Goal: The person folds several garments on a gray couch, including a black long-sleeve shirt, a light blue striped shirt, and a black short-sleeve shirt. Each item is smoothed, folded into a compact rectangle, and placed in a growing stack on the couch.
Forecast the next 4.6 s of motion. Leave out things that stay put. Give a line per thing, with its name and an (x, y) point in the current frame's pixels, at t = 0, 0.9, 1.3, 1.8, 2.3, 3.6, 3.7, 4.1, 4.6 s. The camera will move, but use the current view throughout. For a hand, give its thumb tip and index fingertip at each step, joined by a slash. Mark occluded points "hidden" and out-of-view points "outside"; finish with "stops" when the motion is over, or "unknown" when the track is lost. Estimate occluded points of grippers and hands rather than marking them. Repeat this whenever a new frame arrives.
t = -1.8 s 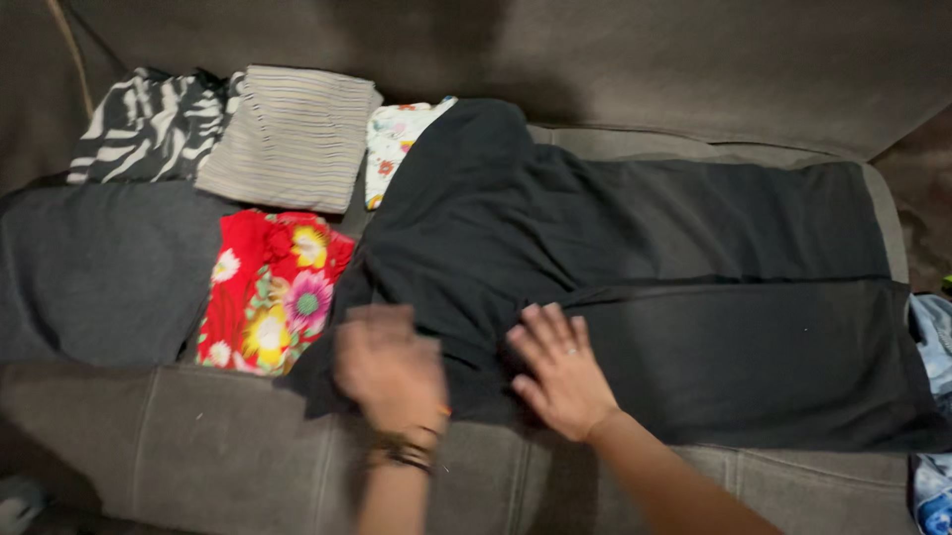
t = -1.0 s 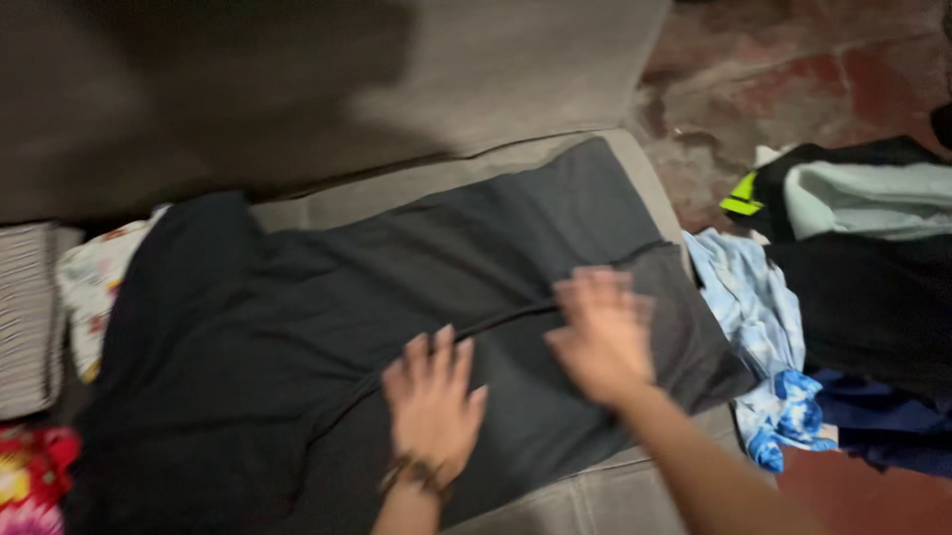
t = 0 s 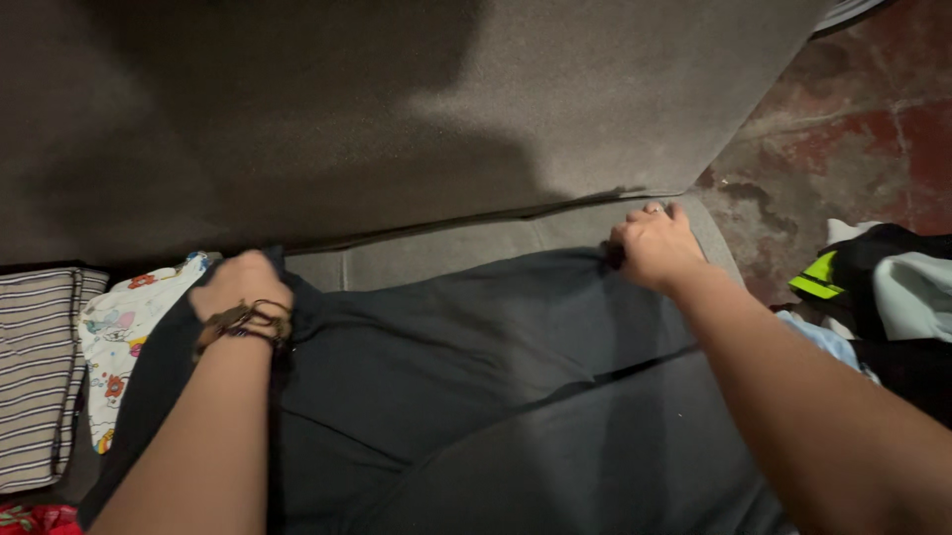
black T-shirt: (454, 401) (423, 511) outside outside outside outside outside outside (469, 528)
left hand: (270, 283)/(254, 268) outside (293, 491)/(266, 518) (241, 500)/(254, 487) outside outside outside outside (200, 445)/(205, 471)
right hand: (624, 265)/(615, 240) (725, 443)/(724, 418) (332, 528)/(344, 470) (382, 478)/(355, 470) (367, 511)/(341, 517) outside outside outside outside

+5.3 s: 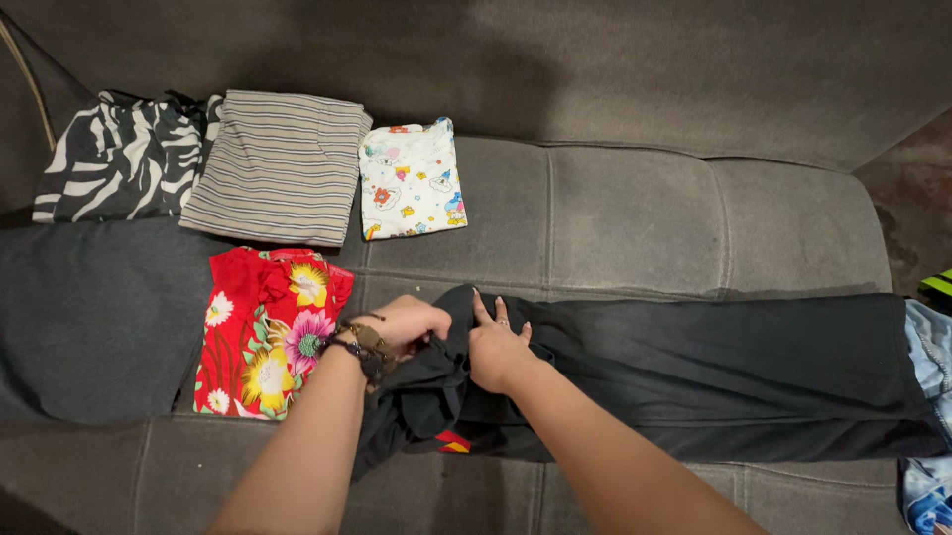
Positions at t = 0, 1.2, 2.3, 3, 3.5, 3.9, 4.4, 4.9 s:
left hand: (444, 332)/(440, 339) (371, 327)/(360, 323) (430, 316)/(427, 329) (431, 314)/(430, 323) (433, 322)/(410, 325) (440, 318)/(392, 313) (359, 279)/(354, 296) (420, 319)/(421, 303)
right hand: (483, 369)/(483, 358) (487, 364)/(469, 359) (487, 364)/(487, 348) (484, 365)/(476, 346) (484, 362)/(476, 340) (484, 364)/(481, 348) (478, 383)/(462, 362) (494, 369)/(490, 358)

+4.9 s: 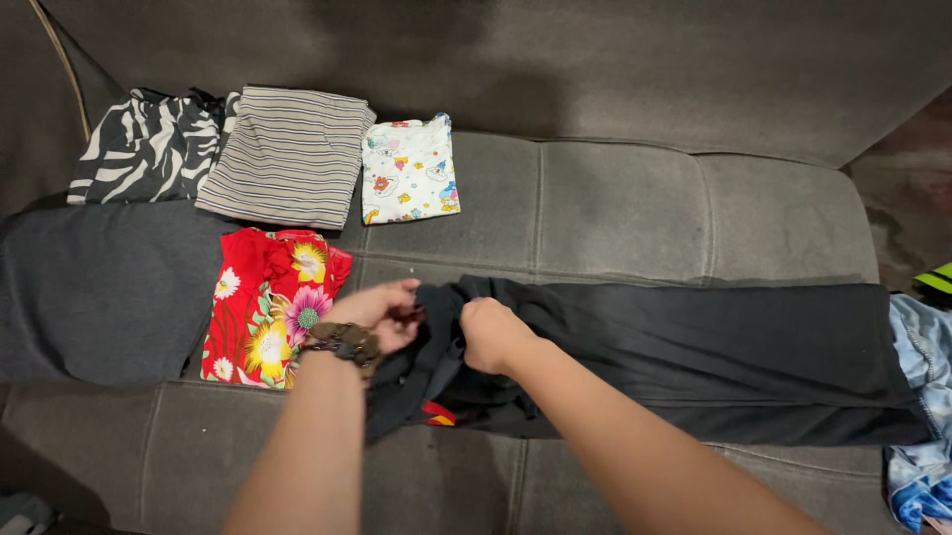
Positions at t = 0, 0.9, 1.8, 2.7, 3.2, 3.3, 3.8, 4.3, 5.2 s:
black T-shirt: (625, 361) (619, 361) (581, 366) (591, 361) (594, 358) (602, 357) (603, 360) (598, 362) (602, 354)
left hand: (411, 300)/(412, 285) (351, 348)/(344, 278) (368, 297)/(382, 288) (324, 276)/(316, 252) (360, 326)/(388, 350) (383, 339)/(382, 342) (358, 332)/(352, 328) (380, 315)/(361, 324) (328, 271)/(328, 257)
right hand: (478, 345)/(475, 336) (446, 345)/(448, 327) (384, 486)/(404, 463) (395, 486)/(397, 459) (443, 303)/(461, 271) (463, 337)/(476, 288) (458, 325)/(475, 304) (468, 329)/(494, 307) (575, 340)/(578, 292)

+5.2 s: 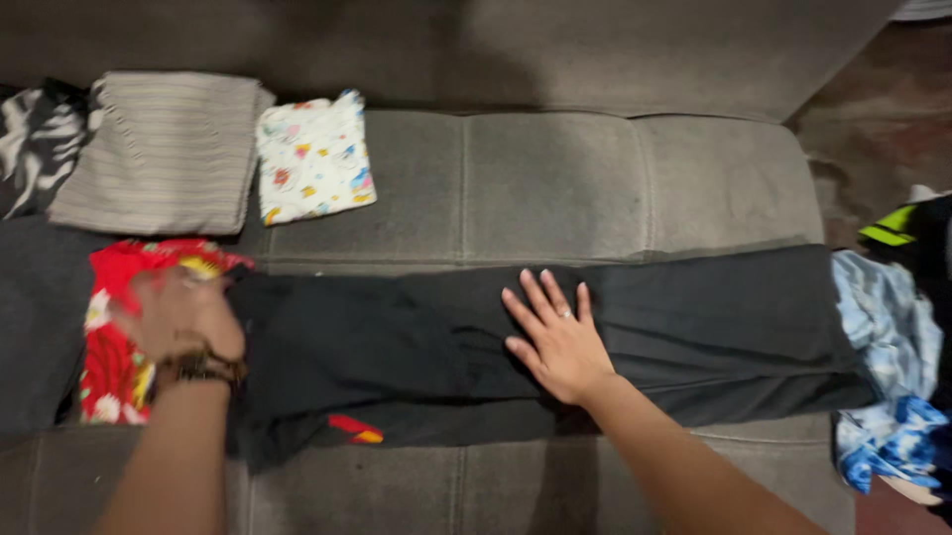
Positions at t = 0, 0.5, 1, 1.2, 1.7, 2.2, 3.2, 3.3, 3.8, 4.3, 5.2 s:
black T-shirt: (535, 354) (532, 347) (548, 348) (548, 354) (539, 347) (445, 356) (337, 367) (337, 368) (345, 353) (341, 336) (452, 307)
left hand: (226, 292)/(226, 275) (465, 306)/(417, 282) (660, 398)/(672, 381) (679, 429)/(684, 407) (723, 338)/(651, 284) (525, 319)/(528, 297) (375, 346)/(357, 303) (417, 358)/(393, 303) (277, 350)/(235, 309) (460, 250)/(409, 236) (404, 374)/(365, 336)
right hand: (507, 341)/(507, 289) (696, 286)/(725, 244) (815, 378)/(815, 348) (812, 358)/(822, 343) (763, 325)/(812, 305) (612, 260)/(587, 259) (407, 355)/(414, 301) (409, 354)/(413, 302) (428, 327)/(433, 282) (464, 247)/(453, 278) (554, 282)/(565, 241)

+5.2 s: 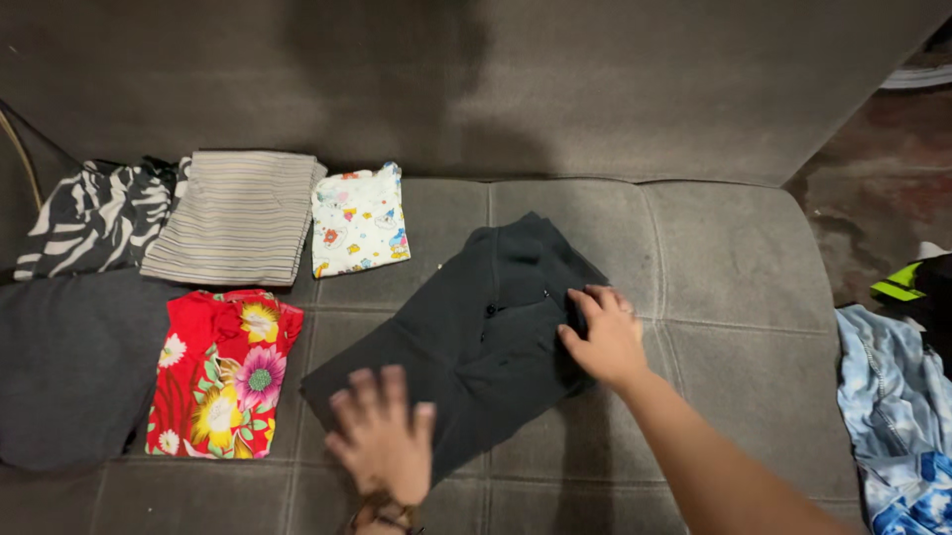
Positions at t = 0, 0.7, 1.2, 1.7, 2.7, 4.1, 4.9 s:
black T-shirt: (469, 349) (464, 354) (473, 361) (472, 354) outside (18, 529) (26, 527)
left hand: (422, 413)/(388, 375) (488, 364)/(447, 321) (399, 399)/(348, 376) (354, 383)/(334, 383) (185, 511)/(231, 495) (50, 522)/outside (26, 405)/outside
right hand: (564, 327)/(573, 289) (543, 280)/(555, 266) (504, 313)/(543, 258) (528, 292)/(555, 278) outside (166, 530)/(130, 503) (203, 518)/(145, 466)

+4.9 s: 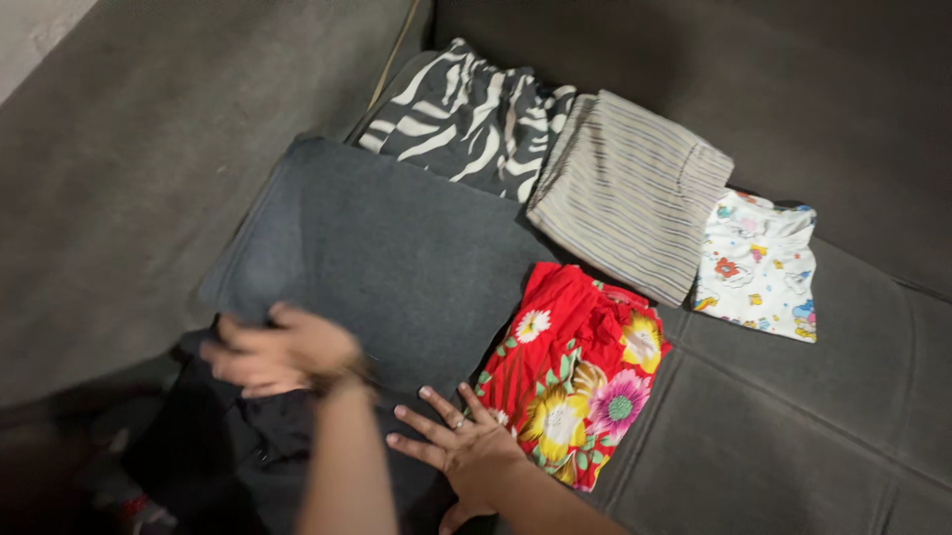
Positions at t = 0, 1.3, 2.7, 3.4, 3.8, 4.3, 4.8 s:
left hand: (306, 306)/(261, 304) (614, 370)/(588, 315) outside unknown
right hand: outside/(395, 436) (680, 359)/(681, 311) outside unknown

